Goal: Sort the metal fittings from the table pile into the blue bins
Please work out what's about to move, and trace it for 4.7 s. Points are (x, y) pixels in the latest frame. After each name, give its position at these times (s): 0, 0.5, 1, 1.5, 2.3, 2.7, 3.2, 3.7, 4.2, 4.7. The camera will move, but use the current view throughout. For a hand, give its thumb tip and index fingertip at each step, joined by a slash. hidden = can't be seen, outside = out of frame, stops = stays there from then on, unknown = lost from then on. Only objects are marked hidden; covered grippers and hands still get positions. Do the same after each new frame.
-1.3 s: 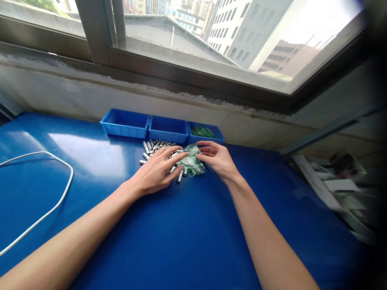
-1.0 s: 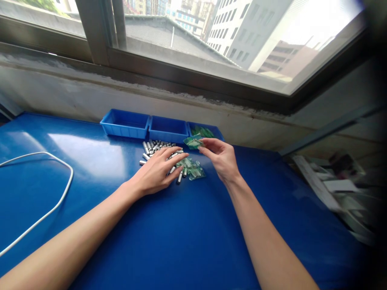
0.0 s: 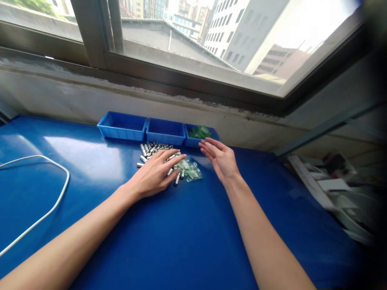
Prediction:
small green plastic bag: (193, 172) (193, 167) (194, 148) (197, 145) (204, 133) (204, 133) hidden hidden hidden hidden
small green plastic bag: (183, 165) (183, 165) (183, 165) (181, 164) (176, 156) (173, 156) (206, 132) (201, 131) stops
left hand: (179, 171)/(188, 156) (179, 172)/(186, 160) (177, 172)/(184, 165) (179, 170)/(181, 162) (173, 159)/(176, 149) (169, 153)/(168, 142) (170, 154)/(170, 141) (170, 157)/(174, 144) (158, 149)/(165, 144) (144, 147)/(151, 148)
right hand: (205, 142)/(205, 140) (188, 175)/(191, 161) (198, 150)/(196, 142) (197, 144)/(202, 141) (202, 138)/(207, 134) (176, 160)/(178, 156) (208, 135)/(208, 133) (191, 143)/(194, 135) (191, 133)/(193, 128) (174, 154)/(172, 152)

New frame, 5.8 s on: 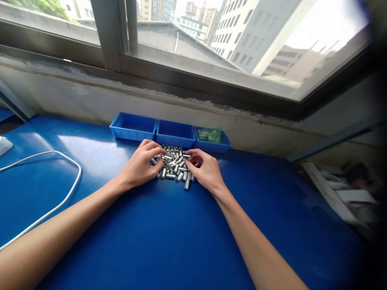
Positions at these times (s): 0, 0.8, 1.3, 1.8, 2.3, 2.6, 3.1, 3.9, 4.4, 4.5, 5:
silver metal fitting: hidden (191, 152) (188, 147) (185, 135) (177, 131) stops
silver metal fitting: hidden hidden hidden hidden (195, 171) (192, 170) (189, 160) (188, 135) (180, 134) stops
right hand: (188, 162)/(185, 155) (192, 150)/(194, 144) (190, 144)/(192, 142) (186, 133)/(187, 132) (199, 172)/(195, 161) (194, 178)/(192, 168) (189, 163)/(190, 160) (186, 131)/(190, 130) (185, 187)/(183, 167) (189, 181)/(185, 165) (189, 160)/(186, 150)

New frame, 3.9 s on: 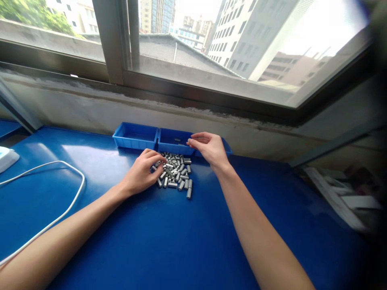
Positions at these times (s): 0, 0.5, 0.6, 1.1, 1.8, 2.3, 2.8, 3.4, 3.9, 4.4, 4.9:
silver metal fitting: hidden hidden hidden (190, 167) (189, 143) hidden hidden hidden hidden hidden hidden
silver metal fitting: hidden hidden hidden hidden hidden hidden hidden (162, 163) (151, 153) (144, 139) (151, 138)
left hand: (162, 164)/(168, 164) (162, 165)/(168, 164) (162, 164)/(168, 164) (162, 164)/(168, 164) (153, 156)/(158, 155) (162, 164)/(160, 164) (162, 161)/(160, 163) (164, 162)/(161, 164) (153, 145)/(149, 149) (146, 138)/(142, 131) (154, 154)/(160, 152)
right hand: (187, 140)/(190, 139) (187, 196)/(185, 175) (190, 190)/(186, 173) (191, 168)/(187, 158) (187, 139)/(191, 135) (173, 152)/(171, 151) (170, 159)/(168, 155) (170, 160)/(167, 155) (169, 161)/(167, 156) (172, 162)/(169, 159) (178, 161)/(173, 161)

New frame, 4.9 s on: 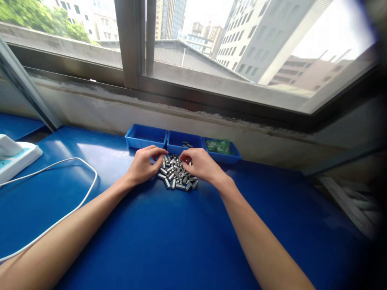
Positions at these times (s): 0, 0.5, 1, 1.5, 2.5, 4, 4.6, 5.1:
silver metal fitting: hidden hidden (178, 159) (171, 157) (153, 139) hidden hidden hidden
silver metal fitting: hidden hidden hidden hidden (175, 162) (170, 156) (154, 140) hidden
left hand: (163, 155)/(169, 153) (162, 155)/(167, 154) (163, 155)/(168, 153) (170, 160)/(171, 158) (156, 141)/(154, 136) (169, 159)/(169, 157) (157, 141)/(155, 141) (157, 141)/(155, 140)
right hand: (186, 163)/(181, 163) (182, 162)/(178, 161) (180, 161)/(177, 158) (171, 161)/(174, 151) (178, 164)/(174, 163) (170, 154)/(175, 152) (176, 160)/(173, 158) (178, 164)/(173, 161)

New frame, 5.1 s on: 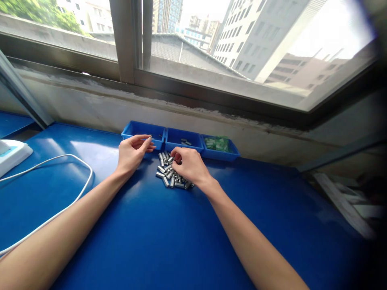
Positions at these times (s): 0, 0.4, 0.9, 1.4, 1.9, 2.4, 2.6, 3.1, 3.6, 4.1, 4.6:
silver metal fitting: (172, 160) (171, 153) (168, 154) (151, 136) hidden hidden hidden hidden hidden hidden hidden
silver metal fitting: hidden hidden hidden hidden hidden (169, 154) (168, 154) (164, 152) (152, 138) hidden hidden
left hand: (155, 138)/(153, 138) (169, 156)/(168, 150) (168, 152)/(166, 151) (154, 137)/(150, 131) (157, 139)/(156, 136) (166, 151)/(166, 147) (169, 156)/(170, 151) (166, 152)/(162, 149) (154, 139)/(151, 137) (158, 144)/(158, 141) (159, 145)/(159, 142)
right hand: (177, 162)/(171, 159) (172, 152)/(176, 150) (170, 153)/(173, 151) (169, 161)/(165, 159) (167, 161)/(161, 159) (169, 153)/(172, 149) (170, 152)/(173, 148) (167, 154)/(168, 149) (169, 164)/(163, 163) (168, 162)/(162, 159) (171, 162)/(164, 159)

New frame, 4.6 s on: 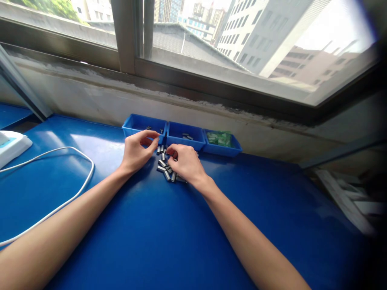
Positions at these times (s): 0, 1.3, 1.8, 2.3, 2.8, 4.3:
silver metal fitting: hidden hidden (172, 147) (172, 145) (153, 131) hidden
left hand: (161, 139)/(161, 136) (160, 139)/(161, 137) (162, 142)/(163, 139) (170, 150)/(171, 144) (155, 132)/(152, 132) (159, 134)/(156, 134)
right hand: (172, 157)/(165, 153) (175, 153)/(170, 153) (172, 148)/(173, 144) (174, 145)/(176, 138) (173, 152)/(170, 151) (169, 153)/(162, 150)

